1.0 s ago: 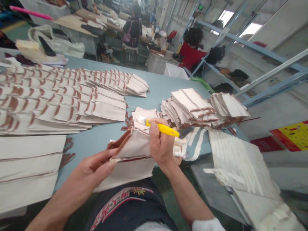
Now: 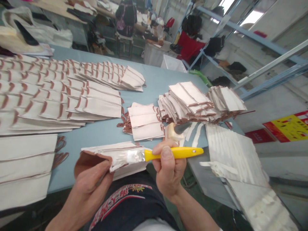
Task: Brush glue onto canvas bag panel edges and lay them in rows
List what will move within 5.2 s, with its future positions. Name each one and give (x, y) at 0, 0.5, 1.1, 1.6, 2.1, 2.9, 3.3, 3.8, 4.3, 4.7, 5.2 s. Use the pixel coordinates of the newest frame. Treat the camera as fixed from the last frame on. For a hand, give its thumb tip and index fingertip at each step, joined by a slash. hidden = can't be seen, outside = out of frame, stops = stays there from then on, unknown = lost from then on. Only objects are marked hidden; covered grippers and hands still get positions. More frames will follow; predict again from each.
yellow-handled glue brush: (160, 154) (149, 148) (153, 134) (137, 141) (151, 118) (153, 159) (150, 146) (143, 146) (142, 154) (142, 157) (143, 168)
canvas bag panel with brown trim: (113, 162) (121, 163) (131, 160) (127, 164) (131, 150) (125, 150) (123, 150) (122, 155) (129, 166) (123, 159) (121, 160)
left hand: (114, 169)/(117, 175) (121, 163)/(116, 164) (120, 157)/(116, 150) (117, 161)/(114, 153) (120, 162)/(126, 159) unknown
right hand: (156, 151)/(145, 160) (155, 139)/(144, 151) (148, 133)/(141, 136) (134, 136)/(126, 140) (146, 115)/(140, 118) (149, 154)/(138, 159) (154, 142)/(143, 154) (142, 138)/(132, 149) (136, 155)/(128, 161) (136, 160)/(130, 166) (128, 168)/(129, 172)

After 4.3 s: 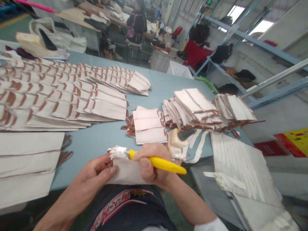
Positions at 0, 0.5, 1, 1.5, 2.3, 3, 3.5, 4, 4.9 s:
yellow-handled glue brush: (147, 160) (146, 163) (147, 174) (145, 181) (151, 160) (174, 150) (158, 149) (133, 151) (196, 156)
canvas bag panel with brown trim: (130, 169) (126, 162) (124, 163) (123, 150) (116, 149) (110, 148) (49, 150) (42, 160) (42, 160)
left hand: (123, 170)/(127, 162) (121, 166)/(122, 154) (129, 167)/(129, 154) (114, 169)/(112, 181) (110, 174)/(117, 180) (96, 145)/(93, 149) outside outside (139, 138)/(136, 133)
right hand: (142, 161)/(133, 166) (140, 165)/(135, 171) (133, 173)/(132, 177) (146, 183)/(133, 188) (145, 160)/(138, 167) (169, 143)/(169, 149) (154, 141)/(153, 148) (130, 143)/(131, 150) (199, 147)/(192, 155)

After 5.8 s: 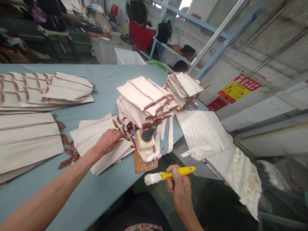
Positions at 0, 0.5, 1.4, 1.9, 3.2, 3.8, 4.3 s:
yellow-handled glue brush: (170, 175) (146, 166) (74, 189) (42, 225) outside outside outside
canvas bag panel with brown trim: (105, 142) (71, 180) outside outside (37, 226) (55, 224) (62, 219)
left hand: (124, 141)/(123, 137) (68, 186)/(72, 177) outside outside outside outside outside
right hand: (174, 165)/(166, 173) (145, 165)/(138, 164) (59, 193)/(48, 187) outside/(21, 230) outside outside outside

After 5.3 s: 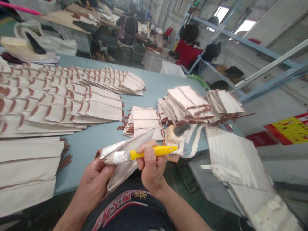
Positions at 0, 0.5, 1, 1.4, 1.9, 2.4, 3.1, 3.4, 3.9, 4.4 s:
yellow-handled glue brush: (141, 154) (157, 149) (135, 190) (136, 156) (132, 144) (143, 117) (138, 165) (138, 157) (139, 146) (132, 150)
canvas bag panel with brown trim: (126, 157) (130, 159) (126, 160) (119, 175) (112, 172) (122, 151) (121, 161) (114, 158) (111, 159) (112, 177)
left hand: (121, 161)/(122, 161) (124, 164)/(125, 155) (123, 173)/(120, 172) (111, 173)/(118, 160) (113, 173)/(115, 161) (114, 169)/(119, 172) (112, 169)/(112, 177) (108, 170)/(113, 176) (105, 170)/(110, 176) (109, 170)/(108, 171)
right hand: (150, 145)/(138, 157) (162, 143)/(149, 151) (129, 190)/(116, 193) (143, 158)/(130, 161) (124, 145)/(116, 142) (142, 112)/(137, 114) (136, 155)/(127, 162) unknown

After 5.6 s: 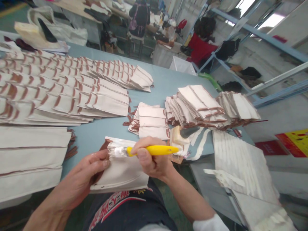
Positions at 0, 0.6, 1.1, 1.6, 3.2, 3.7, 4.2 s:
yellow-handled glue brush: (143, 151) (154, 124) (158, 148) (140, 148) (150, 161) (146, 145) (145, 144)
canvas bag panel with brown trim: hidden (133, 149) (128, 160) (130, 163) (119, 147) (126, 163) (125, 166)
right hand: (136, 146)/(128, 152) (149, 120)/(142, 121) (156, 139)/(147, 150) (138, 148)/(131, 156) (145, 158)/(134, 163) (141, 147)/(132, 152) (139, 145)/(132, 141)

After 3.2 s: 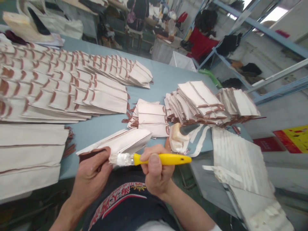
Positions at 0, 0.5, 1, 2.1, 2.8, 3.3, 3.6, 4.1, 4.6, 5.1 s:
yellow-handled glue brush: (150, 159) (146, 143) (145, 141) (147, 167) (156, 128) (164, 148) (150, 159) (165, 158) (174, 152) (167, 180)
canvas bag panel with brown trim: (118, 145) (125, 161) (124, 164) (127, 178) (132, 168) (136, 173) (130, 169) (133, 168) (131, 161) (125, 152)
left hand: (109, 159)/(115, 162) (120, 157)/(122, 159) (121, 161)/(123, 156) (118, 171)/(123, 161) (118, 185)/(120, 178) (123, 174)/(127, 178) (127, 174)/(127, 172) (126, 171)/(128, 161) (119, 167)/(124, 171) (117, 171)/(123, 178)
right hand: (144, 156)/(133, 161) (140, 145)/(130, 150) (138, 142)/(131, 138) (145, 161)/(135, 162) (154, 126)/(145, 127) (168, 141)/(156, 150) (147, 156)/(138, 162) (154, 154)/(145, 159) (178, 149)/(161, 151) (159, 178)/(146, 177)

